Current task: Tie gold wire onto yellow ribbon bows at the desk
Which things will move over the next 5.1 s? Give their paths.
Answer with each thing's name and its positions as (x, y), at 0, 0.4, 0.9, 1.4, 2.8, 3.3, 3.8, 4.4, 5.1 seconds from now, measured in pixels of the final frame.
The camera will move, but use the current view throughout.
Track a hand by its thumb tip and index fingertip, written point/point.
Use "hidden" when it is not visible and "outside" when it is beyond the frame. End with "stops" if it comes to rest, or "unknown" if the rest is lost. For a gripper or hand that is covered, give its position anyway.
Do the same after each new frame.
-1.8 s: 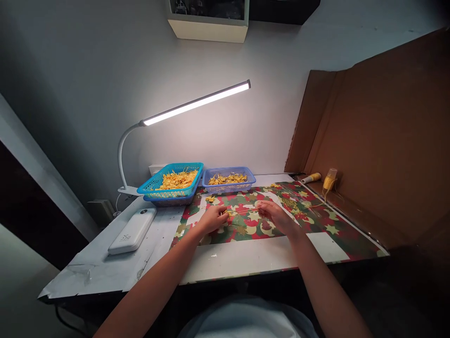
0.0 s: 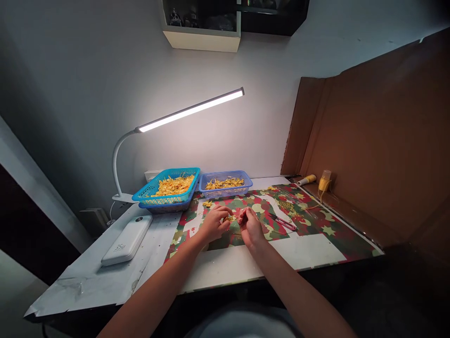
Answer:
yellow ribbon bow: (231, 218) (232, 217) (231, 218) (229, 209) (238, 220) (243, 222) (252, 239) (239, 212) (233, 210)
thin gold wire: hidden hidden hidden hidden hidden hidden (250, 241) (265, 215) (256, 250)
left hand: (227, 221)/(226, 226) (228, 219)/(222, 224) (230, 219)/(224, 224) (230, 212)/(229, 215) (236, 221)/(236, 226) (233, 223)/(237, 229) (240, 234)/(239, 240) (239, 215)/(237, 223) (236, 212)/(235, 213)
right hand: (246, 204)/(245, 213) (245, 204)/(245, 214) (246, 205)/(245, 211) (244, 223)/(244, 227) (234, 209)/(238, 212) (264, 203)/(262, 209) (246, 228)/(252, 237) (275, 199)/(280, 213) (258, 222)/(263, 238)

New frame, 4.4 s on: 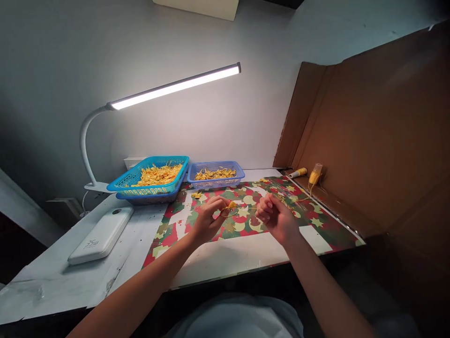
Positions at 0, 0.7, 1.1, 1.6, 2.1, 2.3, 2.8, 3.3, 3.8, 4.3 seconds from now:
yellow ribbon bow: (231, 206) (224, 203) (226, 203) (225, 203) (234, 215) (235, 218) (219, 203) stops
thin gold wire: (257, 208) (248, 245) (252, 242) (252, 241) (236, 222) (237, 216) (238, 203) (242, 200) (231, 200) (229, 204)
left hand: (230, 209)/(227, 217) (227, 206)/(226, 206) (227, 206)/(226, 208) (225, 208)/(222, 209) (229, 217)/(225, 220) (230, 222)/(226, 224) (217, 204)/(218, 205) (214, 201)/(216, 202) (216, 201)/(216, 201) (218, 202)/(218, 204)
right hand: (269, 192)/(273, 207) (251, 217)/(255, 233) (260, 208)/(263, 224) (257, 207)/(262, 222) (233, 215)/(240, 222) (231, 207)/(235, 213) (247, 188)/(249, 191) (260, 181)/(258, 186) (238, 201)/(233, 203) (233, 207)/(238, 219)

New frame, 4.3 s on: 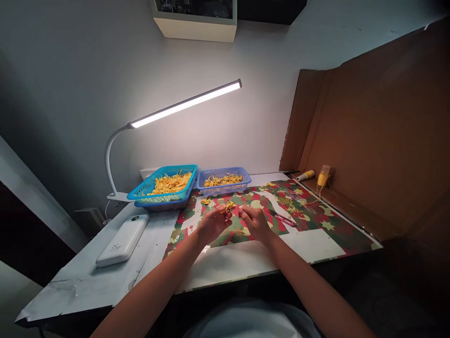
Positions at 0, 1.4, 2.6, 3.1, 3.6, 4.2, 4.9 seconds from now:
yellow ribbon bow: (229, 207) (233, 209) (230, 213) (228, 216) (246, 210) (251, 215) (242, 221)
thin gold wire: (237, 208) (236, 211) (260, 201) (273, 184) (276, 185) (260, 163) hidden
thin hook needle: hidden hidden hidden (222, 209) (215, 200) (208, 216) (208, 216)
left hand: (226, 206)/(226, 209) (231, 209)/(229, 213) (231, 214)/(225, 219) (229, 210)/(221, 223) (215, 205)/(214, 211) (252, 215)/(250, 220) (239, 220)/(236, 234)
right hand: (241, 211)/(245, 222) (235, 210)/(246, 213) (278, 182)/(279, 195) (289, 164)/(290, 176) (288, 162)/(291, 174) (261, 137)/(265, 149) (240, 211)/(236, 223)

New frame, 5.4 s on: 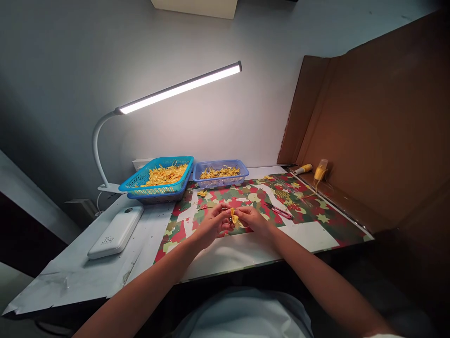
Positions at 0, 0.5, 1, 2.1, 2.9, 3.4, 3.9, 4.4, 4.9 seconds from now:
left hand: (233, 211)/(231, 211) (233, 212)/(231, 217) (231, 210)/(231, 212) (232, 214)/(231, 215) (234, 222)/(231, 209) (234, 219)/(229, 217) (233, 218)/(225, 217) (231, 219)/(225, 218) (230, 217)/(228, 216)
right hand: (234, 211)/(238, 221) (236, 209)/(248, 217) (238, 209)/(240, 208) (233, 217)/(238, 219) (236, 212)/(245, 221) (232, 215)/(246, 221) (234, 213)/(246, 219) (235, 214)/(247, 219) (233, 213)/(242, 223)

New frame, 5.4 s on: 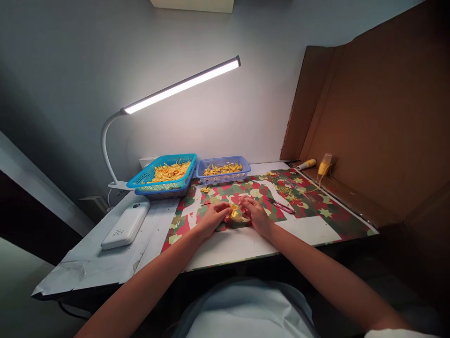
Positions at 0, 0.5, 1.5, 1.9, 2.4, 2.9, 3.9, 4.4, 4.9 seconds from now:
red thread snips: (283, 207) (283, 207) (283, 207) (283, 207) (283, 207) (283, 207) (279, 204) (259, 198) (246, 207)
right hand: (241, 200)/(243, 209) (232, 206)/(241, 216) (234, 211)/(236, 207) (233, 211)/(235, 211) (234, 207)/(236, 210) (233, 209)/(236, 212) (281, 205)/(285, 207) (256, 197)/(258, 203) (246, 208)/(251, 214)

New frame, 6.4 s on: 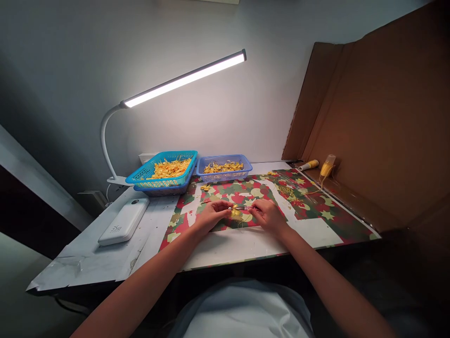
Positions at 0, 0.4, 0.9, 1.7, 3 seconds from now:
red thread snips: (246, 209) (253, 206) (252, 196) stops
right hand: (249, 208)/(253, 214) (242, 212)/(246, 208) (237, 209)/(252, 206) stops

